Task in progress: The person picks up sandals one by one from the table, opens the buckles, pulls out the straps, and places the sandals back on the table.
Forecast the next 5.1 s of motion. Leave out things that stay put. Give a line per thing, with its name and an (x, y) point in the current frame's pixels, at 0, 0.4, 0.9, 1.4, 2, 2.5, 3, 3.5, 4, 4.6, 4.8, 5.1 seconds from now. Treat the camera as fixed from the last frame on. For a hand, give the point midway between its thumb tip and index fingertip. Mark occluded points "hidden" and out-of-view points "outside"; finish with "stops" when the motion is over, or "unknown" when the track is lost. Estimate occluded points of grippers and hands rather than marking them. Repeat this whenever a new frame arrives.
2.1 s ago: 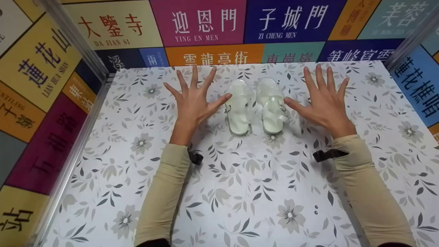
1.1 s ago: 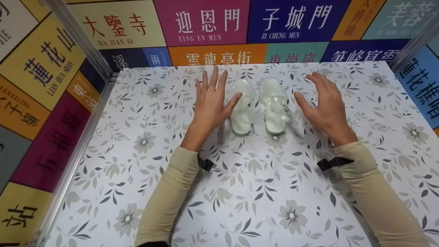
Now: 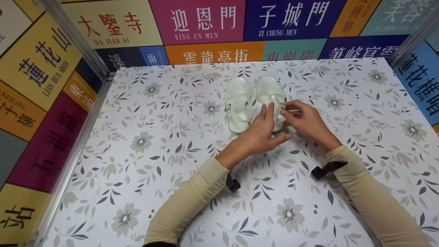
pale green translucent sandal: (272, 103) (272, 104) (271, 104) (271, 110) (267, 125) stops
left hand: (284, 115) (281, 114) (284, 115) (285, 126) (281, 145) (279, 139) (284, 128) stops
right hand: (285, 105) (284, 103) (284, 105) (286, 117) (282, 131) (282, 131) (286, 134) stops

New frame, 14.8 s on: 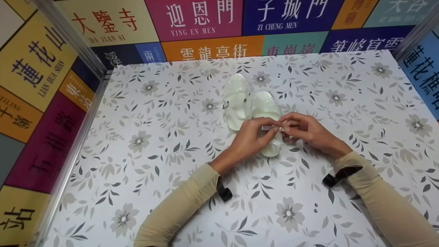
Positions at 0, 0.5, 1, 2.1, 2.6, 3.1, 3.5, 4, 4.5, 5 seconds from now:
pale green translucent sandal: (267, 123) (267, 123) (267, 124) (267, 124) (267, 124) (267, 124) (267, 123) (273, 117) (277, 97) (273, 98)
left hand: (284, 125) (280, 124) (281, 124) (275, 109) (271, 107) (268, 120) (270, 118) (278, 115) (282, 101) (278, 100)
right hand: (286, 125) (285, 127) (286, 127) (285, 128) (284, 126) (285, 122) (286, 118) (291, 111) (296, 99) (290, 95)

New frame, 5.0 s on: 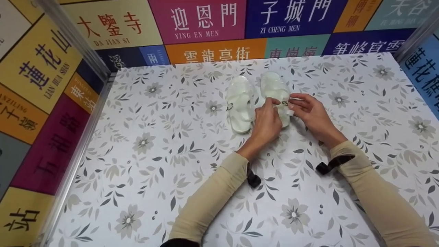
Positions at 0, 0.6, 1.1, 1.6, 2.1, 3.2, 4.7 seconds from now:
pale green translucent sandal: (241, 104) (241, 104) (241, 104) (241, 104) (241, 105) (254, 122) (253, 121)
left hand: (281, 102) (280, 92) (237, 84) (231, 102) (237, 104) (249, 122) (243, 126)
right hand: (294, 97) (296, 84) (265, 96) (254, 105) (253, 109) (266, 128) (248, 121)

